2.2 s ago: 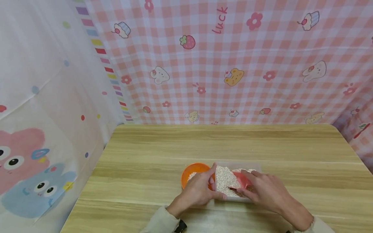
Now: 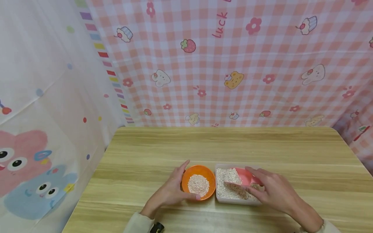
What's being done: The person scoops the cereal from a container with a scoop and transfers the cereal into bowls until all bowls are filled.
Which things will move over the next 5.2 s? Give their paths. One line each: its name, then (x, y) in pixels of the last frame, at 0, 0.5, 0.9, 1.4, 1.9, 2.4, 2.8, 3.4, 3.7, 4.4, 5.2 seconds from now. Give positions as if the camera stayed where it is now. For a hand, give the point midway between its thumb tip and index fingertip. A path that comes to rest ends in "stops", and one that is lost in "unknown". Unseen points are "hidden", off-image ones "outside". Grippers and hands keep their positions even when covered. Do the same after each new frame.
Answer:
pink plastic scoop: (242, 177) (242, 176) (241, 175) (240, 173) (236, 171) (224, 173) (219, 174) (217, 175) (215, 176) (215, 176) (212, 171)
right hand: (241, 176) (242, 175) (240, 174) (241, 172) (236, 170) (224, 172) (217, 173) (216, 173) (213, 173) (213, 173) (214, 168)

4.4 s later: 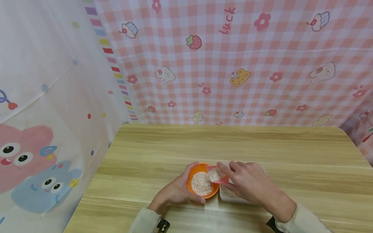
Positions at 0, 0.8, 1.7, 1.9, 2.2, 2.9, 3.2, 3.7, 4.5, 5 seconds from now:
pink plastic scoop: (219, 175) (216, 170) (250, 175) (252, 176) (255, 175) (258, 176) (260, 178) (263, 179) (259, 179) (255, 180)
left hand: (201, 176) (200, 176) (201, 176) (201, 176) (201, 176) (208, 166) (217, 173) (223, 179) stops
right hand: (217, 172) (219, 167) (247, 174) (252, 175) (255, 176) (257, 175) (258, 176) (260, 177) (256, 179) (252, 179)

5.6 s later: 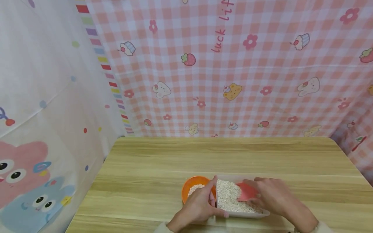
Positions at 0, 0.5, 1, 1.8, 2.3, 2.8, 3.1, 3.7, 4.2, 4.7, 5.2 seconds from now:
pink plastic scoop: (246, 192) (243, 193) (243, 193) (242, 193) (242, 192) (243, 191) (242, 189) (240, 185) (237, 183) (228, 181) (218, 183)
left hand: (220, 190) (220, 190) (220, 189) (219, 189) (201, 183) (195, 187) stops
right hand: (242, 190) (237, 190) (237, 190) (236, 190) (238, 189) (240, 188) (241, 186) (239, 183) (238, 180) (229, 179) (218, 180)

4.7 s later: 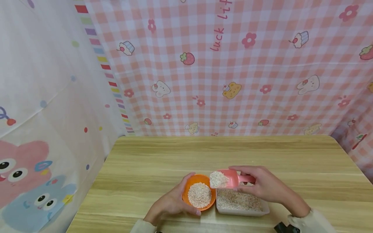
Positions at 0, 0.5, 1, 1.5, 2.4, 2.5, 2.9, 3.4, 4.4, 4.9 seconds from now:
pink plastic scoop: (228, 179) (218, 182) (212, 186) (209, 186) (207, 184) (207, 185) (211, 181) (231, 179) (250, 185) (250, 189)
left hand: (197, 187) (197, 187) (197, 187) (197, 186) (197, 186) (197, 186) (197, 186) (196, 185) (215, 186) (219, 187)
right hand: (229, 177) (218, 178) (209, 183) (208, 185) (211, 181) (212, 181) (214, 179) (231, 176) (248, 184) (246, 187)

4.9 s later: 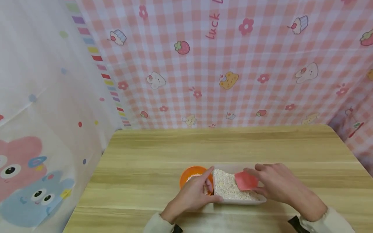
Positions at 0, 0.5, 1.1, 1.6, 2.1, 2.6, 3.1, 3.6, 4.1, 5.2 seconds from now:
pink plastic scoop: (247, 181) (245, 185) (242, 188) (238, 187) (237, 187) (237, 187) (237, 187) (238, 185) (238, 183) (238, 179)
left hand: (217, 179) (218, 179) (217, 179) (217, 178) (217, 179) (217, 178) (217, 178) (214, 177) (205, 174) (192, 176)
right hand: (243, 179) (240, 184) (236, 187) (231, 186) (231, 186) (231, 185) (233, 185) (234, 182) (236, 180) (238, 176)

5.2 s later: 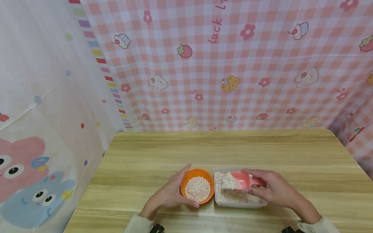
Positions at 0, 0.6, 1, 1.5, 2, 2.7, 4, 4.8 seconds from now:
pink plastic scoop: (240, 181) (240, 179) (239, 177) (232, 173) (222, 171) (212, 172) (204, 175) (205, 172)
right hand: (239, 178) (240, 176) (240, 174) (233, 171) (222, 169) (212, 169) (202, 171) (205, 168)

